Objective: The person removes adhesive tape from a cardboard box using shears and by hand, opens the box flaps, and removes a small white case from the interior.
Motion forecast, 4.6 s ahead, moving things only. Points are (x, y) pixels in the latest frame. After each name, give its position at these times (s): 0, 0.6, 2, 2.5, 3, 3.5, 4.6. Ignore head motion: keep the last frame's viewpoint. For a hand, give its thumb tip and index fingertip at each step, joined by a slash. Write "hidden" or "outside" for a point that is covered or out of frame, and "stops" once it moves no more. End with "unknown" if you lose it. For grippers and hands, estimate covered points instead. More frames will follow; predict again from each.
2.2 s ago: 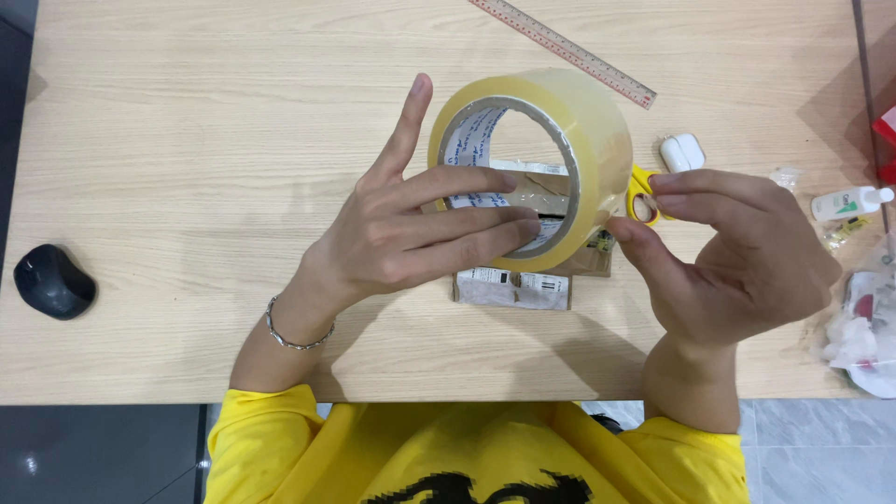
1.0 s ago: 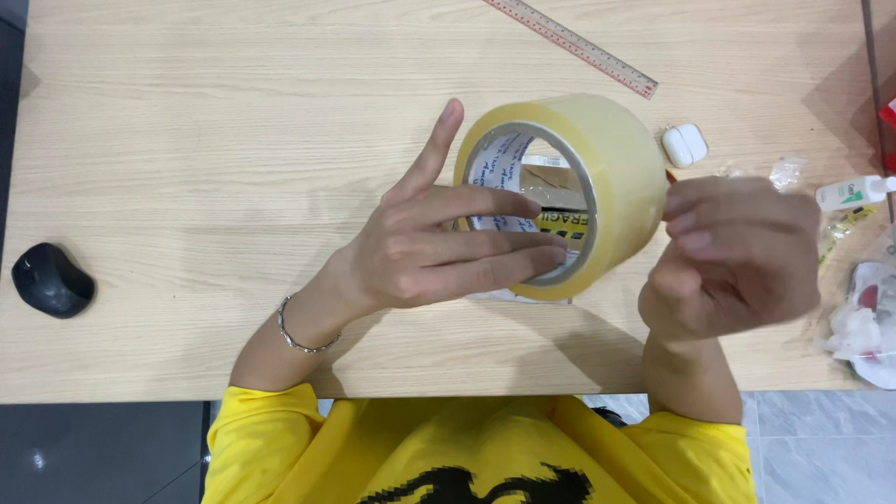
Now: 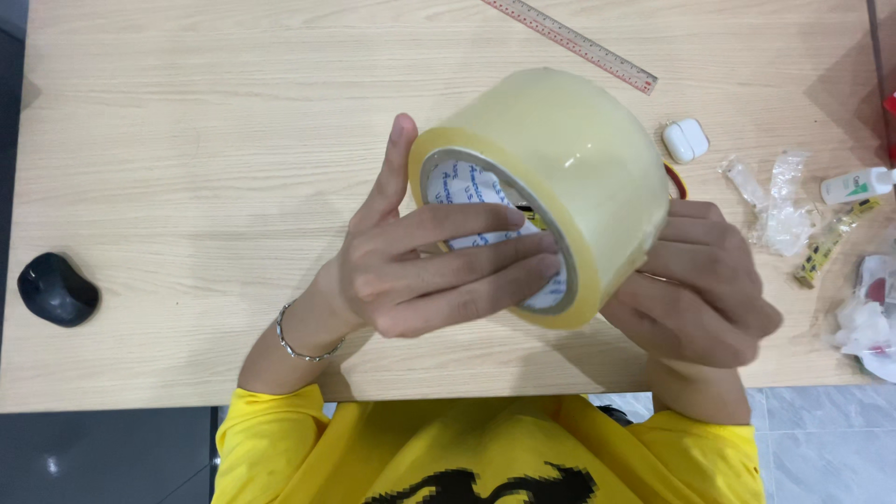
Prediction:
roll of clear packing tape: (539, 197) (543, 218) (520, 213) (508, 206) (507, 188) (507, 173) (460, 186)
left hand: (523, 261)/(551, 255) (523, 285)/(548, 269) (523, 262)/(529, 265) (508, 255)/(520, 244) (511, 237)/(518, 233) (534, 272)/(502, 227) (489, 230)/(483, 167)
right hand: (604, 258)/(620, 275) (612, 304)/(661, 273) (611, 250)/(753, 207) (627, 222)/(633, 217) (629, 225)/(627, 228) (629, 210)/(632, 198) (574, 126)/(576, 115)

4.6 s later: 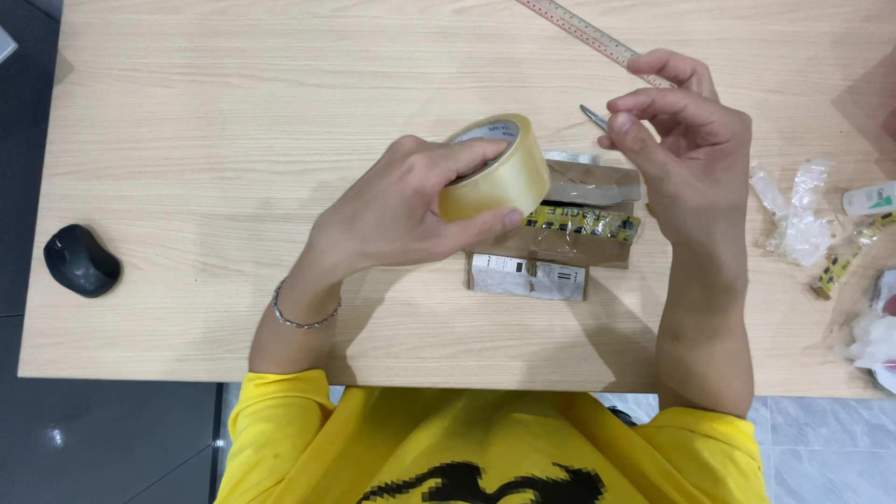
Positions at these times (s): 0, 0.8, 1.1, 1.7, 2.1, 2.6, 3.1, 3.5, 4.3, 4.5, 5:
roll of clear packing tape: (493, 171) (436, 230) (422, 234) (541, 142) (764, 197) (679, 188) hidden hidden hidden hidden (523, 169)
left hand: (519, 216)/(517, 154) (465, 230)/(461, 215) (439, 243)/(443, 221) (615, 168)/(550, 141) (807, 135)/(730, 112) (607, 110)/(573, 86) (541, 157)/(513, 128) (539, 188)/(514, 154) (761, 210)/(738, 138) (761, 211)/(742, 134) (617, 165)/(611, 118)
right hand: (608, 118)/(611, 107) (637, 200)/(641, 179) (676, 201)/(682, 186) (701, 205)/(703, 196) (629, 206)/(633, 193) (626, 208)/(627, 195) (622, 212)/(623, 199) (605, 219)/(609, 200) (634, 217)/(658, 186) (585, 215)/(615, 171) (581, 232)/(602, 202)

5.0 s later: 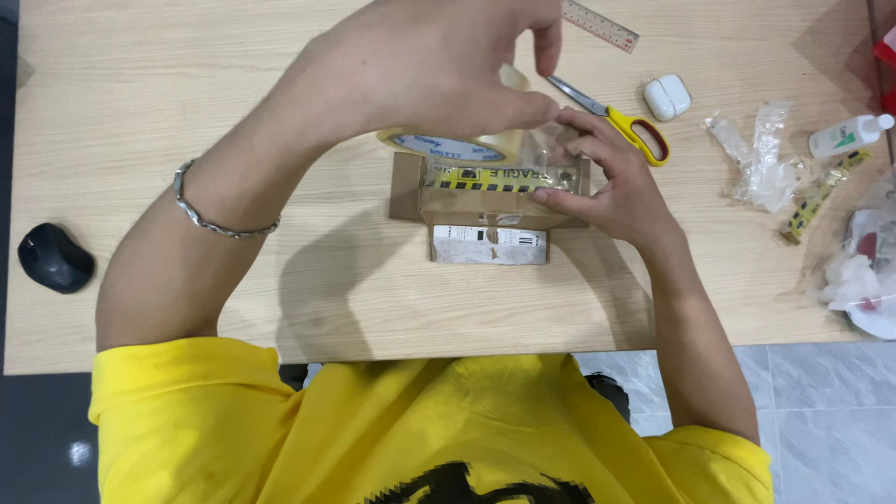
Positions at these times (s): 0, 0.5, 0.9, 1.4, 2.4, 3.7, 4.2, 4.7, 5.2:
roll of clear packing tape: (455, 126) (392, 143) (353, 146) (362, 149) hidden hidden hidden (303, 47) (244, 206)
cardboard box with yellow fragile tape: (497, 183) (479, 183) (469, 179) (467, 175) (452, 176) (409, 170) (408, 175) (462, 194) (482, 141)
left hand: (542, 113)/(537, 68) (464, 126)/(451, 112) (424, 135)/(406, 127) (408, 157)/(395, 139) (404, 130)/(390, 118) (391, 105)/(336, 99) (365, 101)/(350, 99) (300, 96)/(320, 139) (301, 269)/(367, 237)
right hand: (538, 195)/(555, 163) (486, 228)/(495, 99) (482, 224)/(493, 109) (490, 221)/(500, 104) (495, 205)/(511, 157) (366, 113)/(353, 101) (367, 139)/(351, 137) (427, 105)/(438, 91) (519, 41)/(529, 57)

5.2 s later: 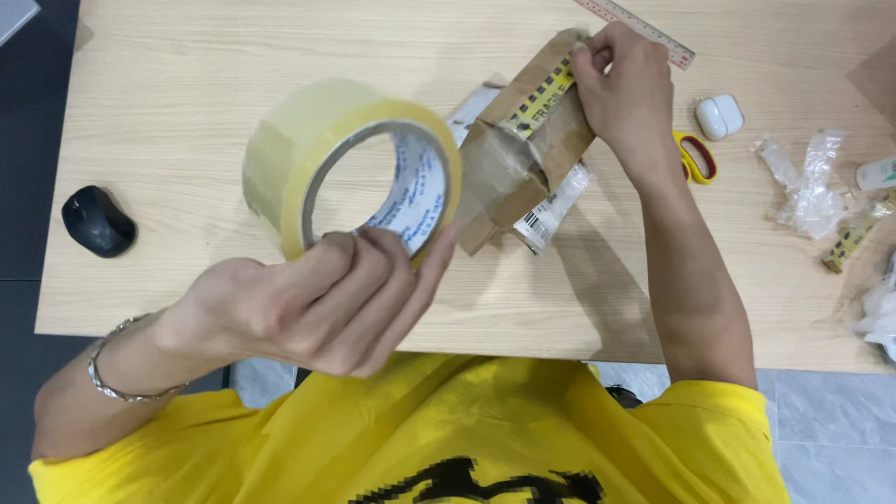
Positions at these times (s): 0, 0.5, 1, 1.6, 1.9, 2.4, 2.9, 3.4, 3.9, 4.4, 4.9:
roll of clear packing tape: (354, 176) (287, 211) (255, 236) (172, 268) (201, 221) (331, 181) (477, 243) (464, 229) stops
cardboard box with yellow fragile tape: (529, 143) (550, 135) (545, 139) (567, 137) (553, 120) (561, 116) stops
yellow-handled scissors: (687, 151) (687, 151) (687, 151) (687, 151) (687, 151) (687, 151) (687, 151) (687, 151) (675, 134) (698, 155) (659, 231)
left hand: (393, 245)/(454, 221) (320, 252)/(363, 237) (310, 259)/(322, 253) (234, 274)/(223, 276) (273, 247)/(260, 244) (395, 198)/(383, 190) (473, 243)/(475, 213) (574, 174)/(576, 86) (533, 136)/(530, 126) (528, 132)/(530, 120) (525, 134)/(530, 115)
right hand: (581, 47)/(587, 64) (619, 54)/(626, 69) (610, 64)/(617, 84) (626, 49)/(628, 62) (625, 7)/outside (468, 246)/(458, 211) (643, 176)/(621, 141) (581, 120)/(600, 58) (670, 166)/(685, 192) (713, 187)/(724, 182) (677, 296)/(681, 240)

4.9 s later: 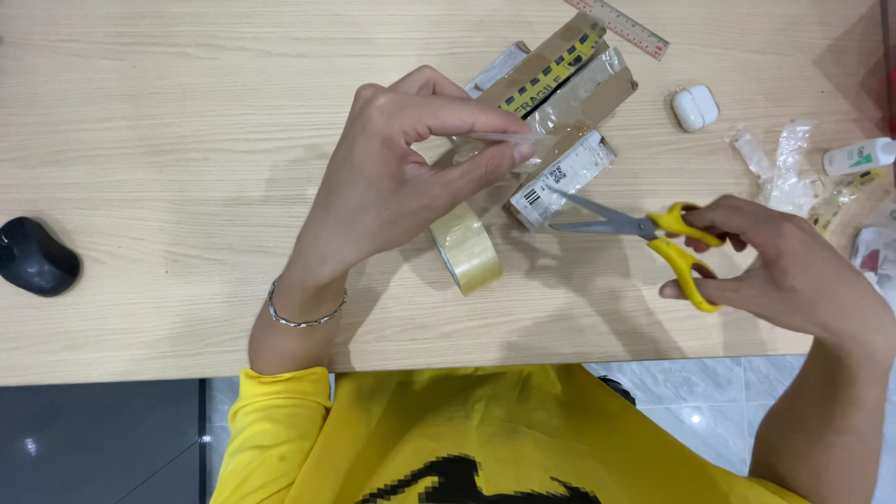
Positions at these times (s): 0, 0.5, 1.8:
yellow-handled scissors: (652, 228) (566, 175) (578, 159)
left hand: (530, 151)/(535, 131) (513, 157)/(517, 140) (344, 128)/(336, 87)
right hand: (674, 294)/(675, 237) (609, 227)/(616, 174) (617, 195)/(605, 170)

